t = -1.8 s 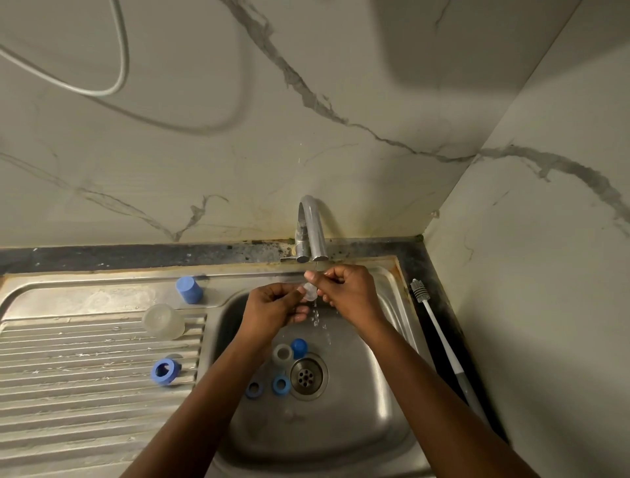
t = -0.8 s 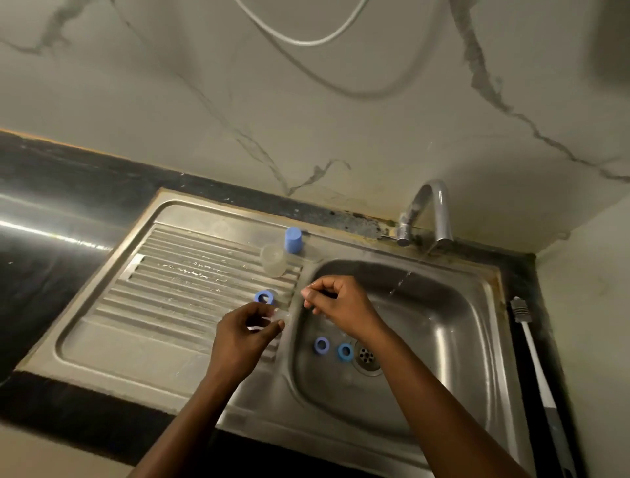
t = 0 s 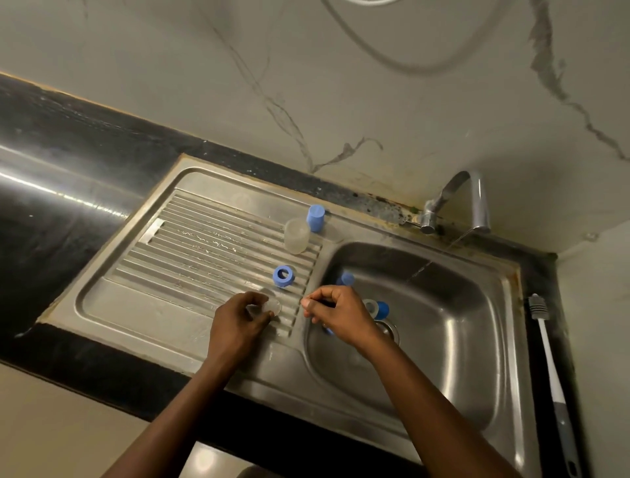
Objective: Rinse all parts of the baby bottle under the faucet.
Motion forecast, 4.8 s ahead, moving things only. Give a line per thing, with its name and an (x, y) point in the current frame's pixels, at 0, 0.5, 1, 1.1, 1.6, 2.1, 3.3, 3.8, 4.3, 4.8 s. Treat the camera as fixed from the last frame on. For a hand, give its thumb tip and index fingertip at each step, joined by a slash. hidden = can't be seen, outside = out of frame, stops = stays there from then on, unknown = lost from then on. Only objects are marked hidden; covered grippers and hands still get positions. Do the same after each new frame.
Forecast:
bright blue dome cap: (381, 309) (381, 309) (381, 309) (381, 309) (391, 298) (424, 262) (461, 245) (462, 241) (455, 245) (445, 241)
left hand: (274, 313)/(269, 299) (319, 304)/(318, 289) (367, 304)/(368, 296) (369, 307)/(370, 296) (371, 307)/(374, 297) (412, 270)/(413, 268) (439, 266)/(453, 249) (467, 260)/(473, 246) (452, 269)/(467, 254) (443, 267)/(453, 252)
right hand: (307, 302)/(305, 306) (336, 299)/(335, 299) (394, 307)/(388, 294) (393, 314)/(387, 294) (387, 302)/(393, 286) (423, 262)/(430, 249) (470, 235)/(453, 239) (465, 248)/(460, 233) (464, 234)/(445, 237) (455, 240)/(447, 235)

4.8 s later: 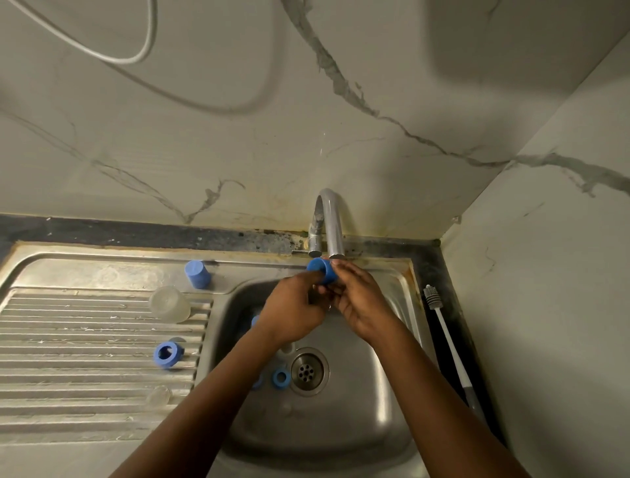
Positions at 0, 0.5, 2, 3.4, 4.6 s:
bright blue dome cap: (321, 270) (332, 273) (318, 266) (255, 307) (147, 273)
left hand: (324, 298)/(330, 278) (338, 299)/(343, 270) (302, 264)/(312, 266) (267, 316)/(256, 288) (156, 283)/(143, 261)
right hand: (332, 265)/(327, 260) (341, 261)/(329, 261) (329, 263)/(319, 257) (274, 301)/(273, 311) (217, 317)/(217, 325)

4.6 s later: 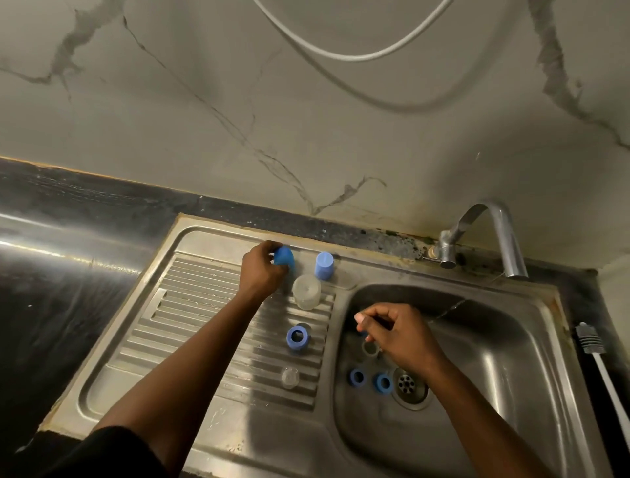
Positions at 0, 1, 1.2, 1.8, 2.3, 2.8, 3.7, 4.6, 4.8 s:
small translucent baby bottle: (398, 356) (398, 356) (398, 356) (401, 352) (454, 300) (492, 290) (497, 291) (469, 287) (471, 293)
left hand: (287, 268)/(278, 246) (368, 298)/(369, 281) (386, 323)/(390, 305) (390, 337)/(393, 320) (429, 321)/(427, 296) (501, 304)/(479, 273) (487, 275)/(488, 269) (454, 272)/(459, 280) (461, 282)/(463, 284)
right hand: (358, 315)/(357, 322) (393, 312)/(390, 309) (398, 331)/(399, 323) (405, 357)/(403, 346) (477, 299)/(481, 290) (517, 275)/(500, 274) (508, 273)/(480, 281) (492, 274)/(474, 279) (488, 272)/(473, 277)

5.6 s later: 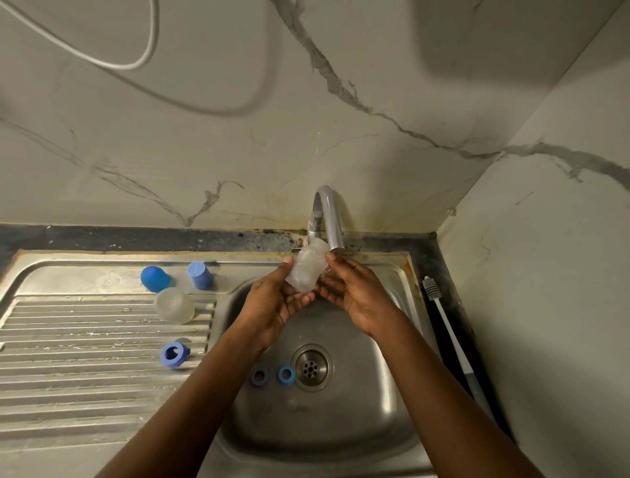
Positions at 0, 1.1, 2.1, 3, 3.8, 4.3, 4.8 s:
small translucent baby bottle: (308, 265) (314, 274) (312, 273) (313, 279) (330, 267) (316, 278) (315, 281)
left hand: (292, 258)/(302, 268) (299, 270)/(308, 274) (328, 288)/(311, 255) (321, 282)/(318, 264) (310, 291)/(308, 250) (316, 293)/(307, 264) (323, 303)/(307, 263)
right hand: (326, 257)/(323, 253) (329, 261)/(321, 258) (316, 265)/(323, 268) (318, 266)/(322, 256) (317, 265)/(332, 249) (318, 267)/(330, 255) (326, 262)/(326, 264)

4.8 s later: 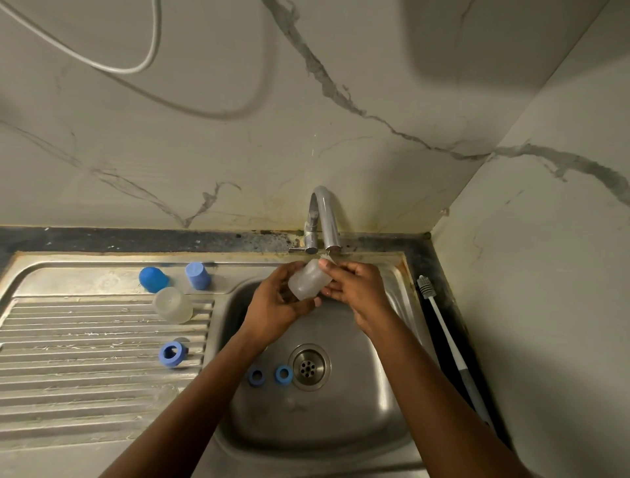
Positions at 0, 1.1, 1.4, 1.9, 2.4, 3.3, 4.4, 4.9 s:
small translucent baby bottle: (311, 279) (318, 281) (312, 307) (294, 297) (186, 310) (123, 301) (131, 306) (131, 306)
left hand: (319, 301)/(304, 262) (301, 301)/(293, 278) (295, 291)/(291, 280) (299, 322)/(289, 283) (205, 324)/(182, 292) (141, 309)/(115, 289) (187, 343)/(174, 332) (246, 361)/(241, 349)
right hand: (323, 261)/(323, 263) (306, 283)/(324, 254) (316, 295)/(312, 305) (302, 289)/(290, 305) (236, 306)/(225, 327) (177, 355)/(175, 353) (214, 341)/(209, 341) (301, 362)/(293, 361)

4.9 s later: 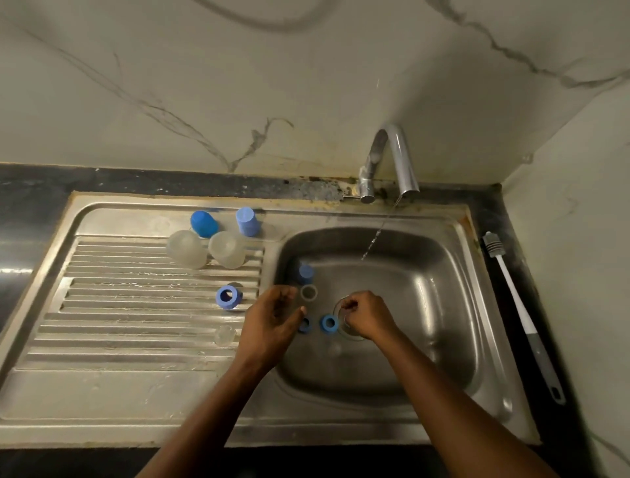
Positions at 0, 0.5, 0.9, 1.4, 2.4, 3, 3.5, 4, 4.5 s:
bright blue screw ring: (330, 323) (329, 324) (353, 258) (388, 213) (393, 207) (383, 216) (395, 203) (404, 202) (388, 214)
left hand: (303, 309)/(298, 297) (307, 318)/(302, 306) (326, 297)/(327, 286) (372, 208)/(388, 211) (379, 194)/(393, 204) (380, 190)/(390, 213) (396, 209)/(397, 216) (394, 231)/(396, 197) (393, 231)/(403, 221)
right hand: (351, 314)/(343, 312) (333, 331)/(335, 319) (348, 265)/(353, 266) (389, 211)/(383, 218) (400, 200)/(399, 197) (396, 202)/(388, 197) (402, 199)/(396, 195) (417, 188)/(398, 194) (399, 211)/(387, 199)

